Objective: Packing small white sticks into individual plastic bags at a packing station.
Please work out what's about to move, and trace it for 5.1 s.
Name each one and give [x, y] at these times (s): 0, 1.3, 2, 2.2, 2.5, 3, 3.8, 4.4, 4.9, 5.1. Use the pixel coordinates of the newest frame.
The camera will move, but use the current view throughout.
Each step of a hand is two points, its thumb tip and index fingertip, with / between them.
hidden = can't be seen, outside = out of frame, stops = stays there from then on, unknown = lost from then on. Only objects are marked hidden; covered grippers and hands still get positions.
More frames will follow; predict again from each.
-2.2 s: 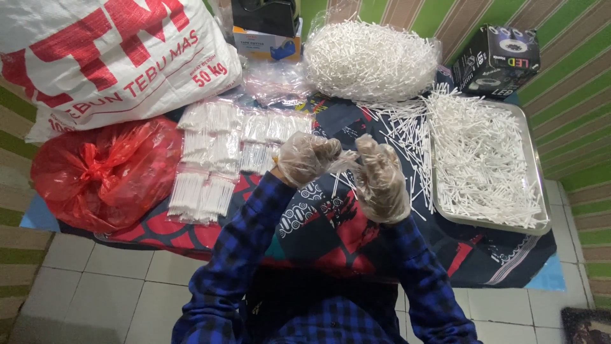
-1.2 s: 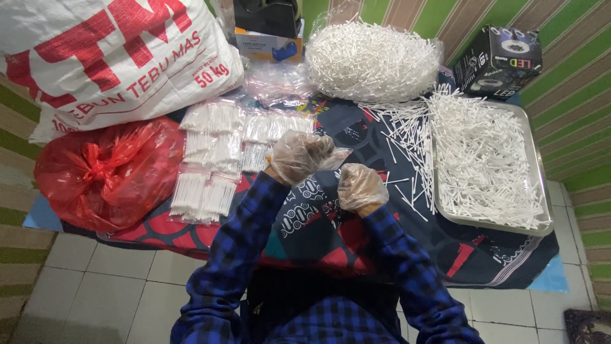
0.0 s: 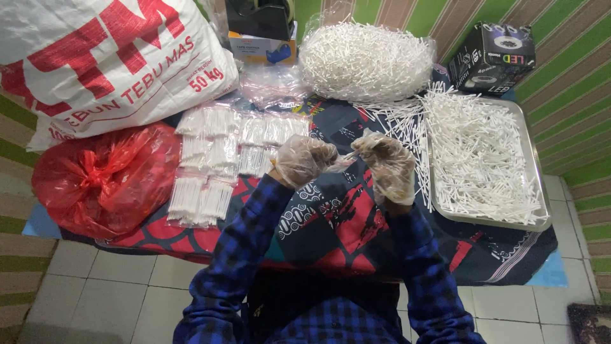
small clear zip bag: [341, 162] [342, 161] [339, 160] [338, 158] [339, 153] [332, 154] stops
bunch of white sticks: [351, 154] [348, 155] [342, 157] [339, 156] hidden hidden hidden hidden hidden hidden
left hand: [333, 152]/[327, 159] [334, 157]/[331, 161] [330, 154]/[332, 154] [334, 152]/[339, 147] [341, 163]/[341, 130] [340, 157]/[340, 145] [336, 161]/[332, 162] [330, 155]/[332, 154] stops
right hand: [359, 164]/[366, 136] [353, 149]/[359, 132] [345, 161]/[348, 148] [353, 158]/[349, 145] [344, 147]/[348, 141] [344, 161]/[342, 145] [330, 150]/[340, 135] [331, 153]/[337, 144] [332, 157]/[335, 149] [328, 159]/[327, 151]

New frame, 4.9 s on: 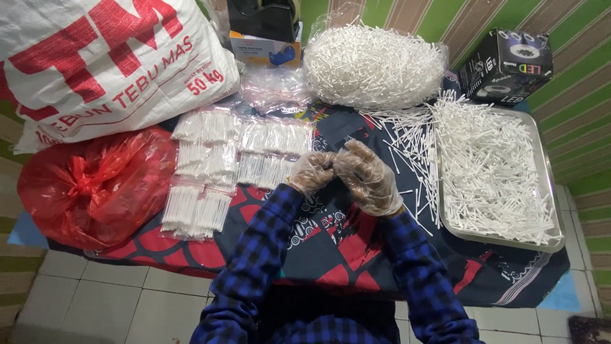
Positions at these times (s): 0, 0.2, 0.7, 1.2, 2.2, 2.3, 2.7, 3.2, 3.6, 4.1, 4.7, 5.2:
small clear zip bag: [334, 163] [333, 164] [339, 157] [337, 158] [349, 156] [351, 154] [344, 157] [344, 161] [347, 157] [352, 156] [344, 153] [343, 156]
left hand: [333, 162]/[335, 160] [334, 161]/[336, 159] [335, 161]/[339, 156] [347, 155]/[342, 148] [340, 166]/[341, 155] [340, 162]/[343, 150] [329, 156]/[338, 146] [335, 161]/[338, 156] [345, 167]/[340, 155] [343, 162]/[342, 148] [338, 153]/[337, 146] [342, 160]/[342, 148]
right hand: [338, 167]/[341, 159] [333, 169]/[333, 161] [349, 163]/[349, 153] [346, 167]/[348, 163] [352, 163]/[350, 159] [358, 163]/[354, 155] [351, 166]/[346, 156] [349, 168]/[346, 155] [355, 165]/[352, 153] [354, 163]/[356, 153] [350, 168]/[347, 157] [340, 168]/[345, 161]

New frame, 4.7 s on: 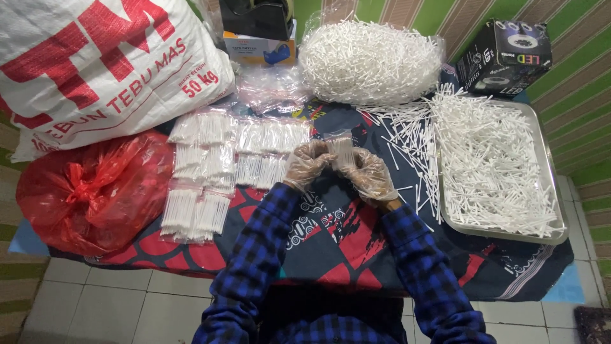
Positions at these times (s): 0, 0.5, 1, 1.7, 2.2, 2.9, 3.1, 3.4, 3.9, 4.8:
small clear zip bag: [341, 151] [340, 154] [340, 155] [341, 157] [343, 155] [344, 160] stops
left hand: [335, 151]/[334, 144] [339, 158]/[339, 146] [342, 157]/[341, 149] [337, 156]/[337, 150] [337, 159]/[340, 152] [336, 166]/[342, 159] [342, 164]/[339, 163] [340, 162]/[340, 160] [336, 155]/[335, 153] [343, 165]/[342, 161]
right hand: [347, 166]/[344, 155] [337, 167]/[342, 159] [341, 153]/[343, 150] [351, 164]/[347, 154] [352, 164]/[346, 156] [351, 159]/[352, 157] [353, 157]/[352, 155] [355, 157]/[354, 156] [349, 157]/[348, 153] [345, 158]/[343, 157]

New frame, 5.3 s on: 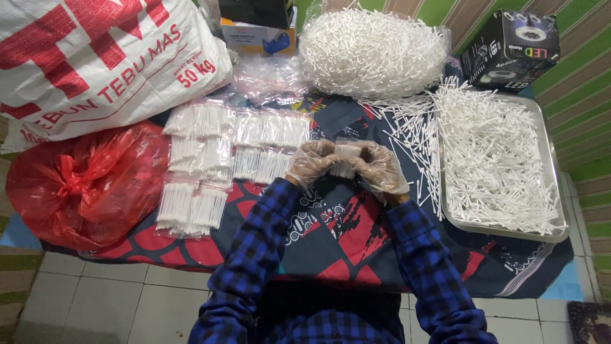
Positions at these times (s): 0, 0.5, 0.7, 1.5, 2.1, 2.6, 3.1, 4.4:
small clear zip bag: [346, 159] [343, 154] [342, 165] [346, 177] [340, 176] [299, 159] [222, 133] [220, 119]
left hand: [342, 154]/[340, 148] [340, 151]/[335, 144] [342, 156]/[338, 146] [343, 158]/[344, 156] [338, 155]/[340, 153] [292, 135]/[293, 131] [200, 109]/[225, 100] [258, 123]/[253, 113]
right hand: [336, 152]/[343, 141] [335, 164]/[344, 147] [338, 162]/[342, 151] [350, 158]/[352, 155] [347, 157]/[346, 158] [307, 172]/[314, 150] [249, 180]/[255, 166] [265, 176]/[273, 158]

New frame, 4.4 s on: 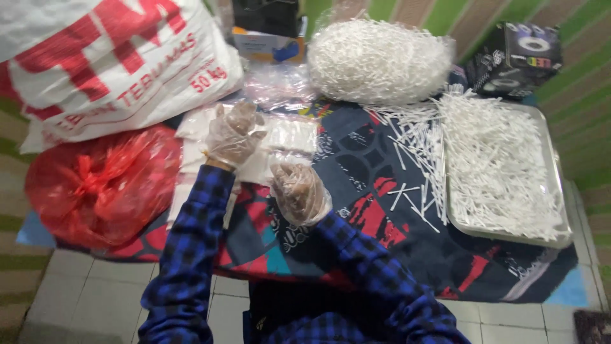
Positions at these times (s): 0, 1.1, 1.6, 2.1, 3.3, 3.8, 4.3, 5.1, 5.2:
bunch of white sticks: hidden hidden [404, 142] [401, 142] [367, 138] [382, 148] [367, 140] [380, 157] [380, 157]
left hand: [265, 132]/[261, 122] [373, 166]/[380, 151] [377, 159]/[383, 146] [378, 151]/[384, 143] [369, 138]/[369, 135] [380, 153]/[380, 151] [377, 138]/[370, 133] [385, 164]/[387, 160] [384, 165]/[386, 160]
right hand: [272, 183]/[280, 166] [401, 126]/[408, 124] [405, 144]/[416, 142] [405, 146]/[416, 142] [364, 147]/[375, 136] [386, 139]/[392, 130] [381, 142]/[383, 140] [381, 148]/[385, 141] [379, 149]/[383, 145]

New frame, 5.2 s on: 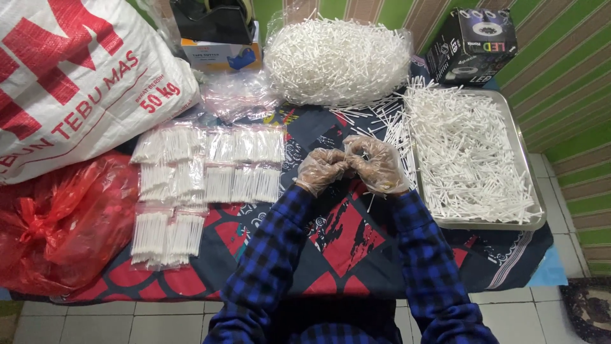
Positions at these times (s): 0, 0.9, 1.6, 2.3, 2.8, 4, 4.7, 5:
bunch of white sticks: [347, 159] [345, 155] [334, 145] [338, 151] [344, 150] [342, 151] [329, 143] [333, 147]
left hand: [352, 165]/[354, 160] [355, 161]/[356, 157] [343, 148]/[342, 142] [342, 157]/[344, 152] [344, 152]/[348, 146] [347, 151]/[343, 144] [341, 143]/[336, 135] [340, 145]/[339, 140]
right hand: [343, 151]/[346, 146] [364, 130]/[370, 130] [343, 156]/[341, 155] [335, 146]/[333, 121] [358, 149]/[360, 136] [349, 143]/[351, 137] [330, 150]/[335, 153] [337, 155]/[343, 155]

